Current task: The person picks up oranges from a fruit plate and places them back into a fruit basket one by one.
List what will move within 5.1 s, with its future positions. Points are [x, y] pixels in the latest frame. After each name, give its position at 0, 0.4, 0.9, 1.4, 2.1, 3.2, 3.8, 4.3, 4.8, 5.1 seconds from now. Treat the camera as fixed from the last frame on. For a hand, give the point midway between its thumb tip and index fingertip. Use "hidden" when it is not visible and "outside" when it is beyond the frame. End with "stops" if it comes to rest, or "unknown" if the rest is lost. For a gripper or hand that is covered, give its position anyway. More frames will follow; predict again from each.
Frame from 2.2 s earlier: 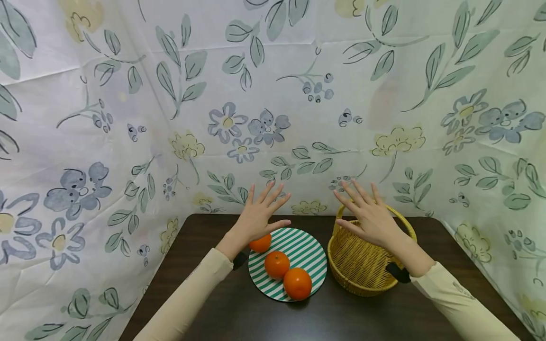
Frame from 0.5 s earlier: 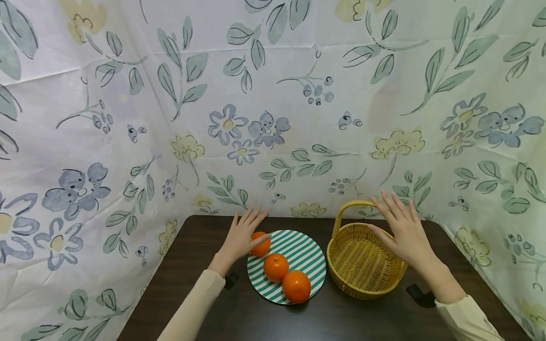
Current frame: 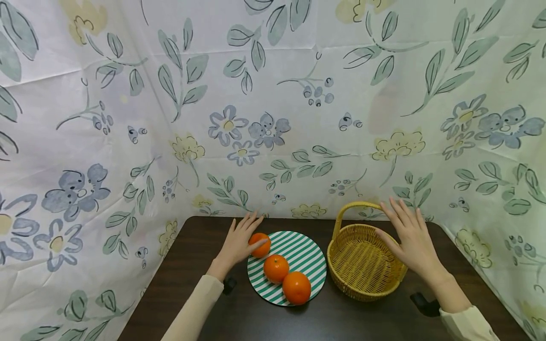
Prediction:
orange: [259, 245] [259, 245] [259, 245] [259, 245] [259, 245] [259, 244] [263, 239] [267, 238] [272, 237] [275, 238]
left hand: [264, 230] [262, 233] [262, 238] [261, 241] [261, 245] [261, 244] [264, 240] [269, 239] [274, 238] [277, 238]
right hand: [381, 221] [385, 223] [392, 228] [399, 233] [406, 243] [407, 259] [405, 265] [404, 270] stops

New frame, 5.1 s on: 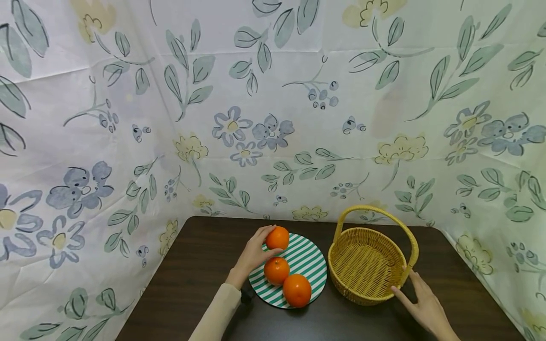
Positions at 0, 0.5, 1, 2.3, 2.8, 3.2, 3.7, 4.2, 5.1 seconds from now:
orange: [277, 240] [284, 240] [292, 240] [315, 243] [322, 244] [326, 243] [333, 244] [338, 244] [346, 248]
left hand: [278, 240] [285, 239] [292, 240] [317, 241] [324, 242] [329, 241] [337, 242] [342, 241] [353, 246]

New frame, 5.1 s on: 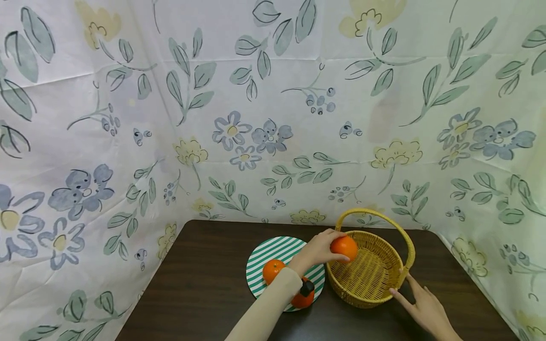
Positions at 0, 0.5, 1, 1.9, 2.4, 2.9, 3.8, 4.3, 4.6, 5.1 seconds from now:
orange: [344, 250] [347, 252] [348, 254] [349, 256] [349, 259] [364, 254] stops
left hand: [351, 248] [353, 251] [354, 253] [354, 255] [353, 254] [350, 253] [347, 249] [342, 248] [336, 247] [328, 246]

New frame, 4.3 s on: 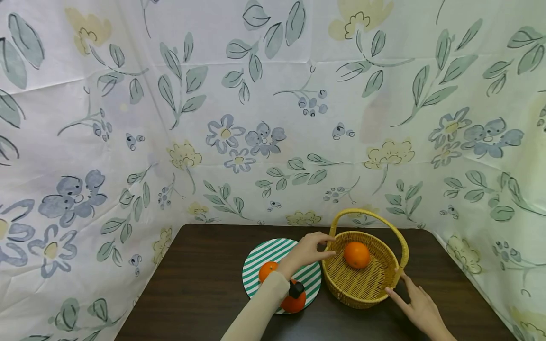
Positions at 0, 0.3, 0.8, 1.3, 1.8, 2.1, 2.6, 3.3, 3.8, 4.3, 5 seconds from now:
left hand: [337, 249] [331, 248] [323, 247] [314, 255] [310, 267] [309, 276] [306, 289] [307, 299] stops

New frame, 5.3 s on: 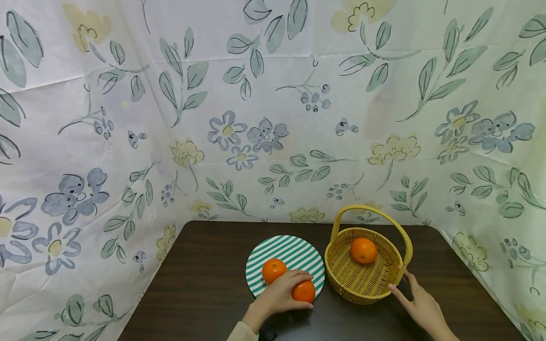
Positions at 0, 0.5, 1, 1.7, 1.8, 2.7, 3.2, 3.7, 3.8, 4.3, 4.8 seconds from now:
orange: [302, 292] [306, 288] [314, 283] [322, 276] [323, 275] [334, 267] [340, 263] [343, 261] stops
left hand: [314, 294] [318, 290] [325, 284] [334, 276] [335, 275] [346, 267] [352, 263] [355, 261] [355, 261] [354, 258] [353, 257]

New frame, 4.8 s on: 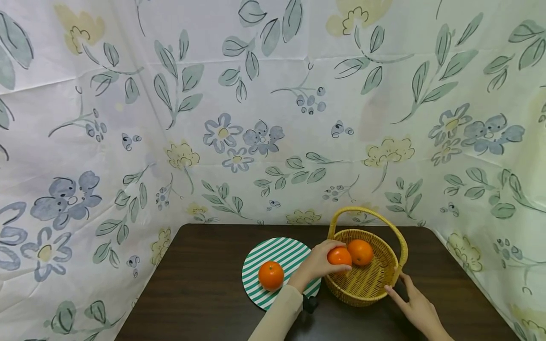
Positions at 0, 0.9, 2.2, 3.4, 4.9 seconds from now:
left hand: [349, 258] [349, 255] [348, 257] [345, 257] [334, 267]

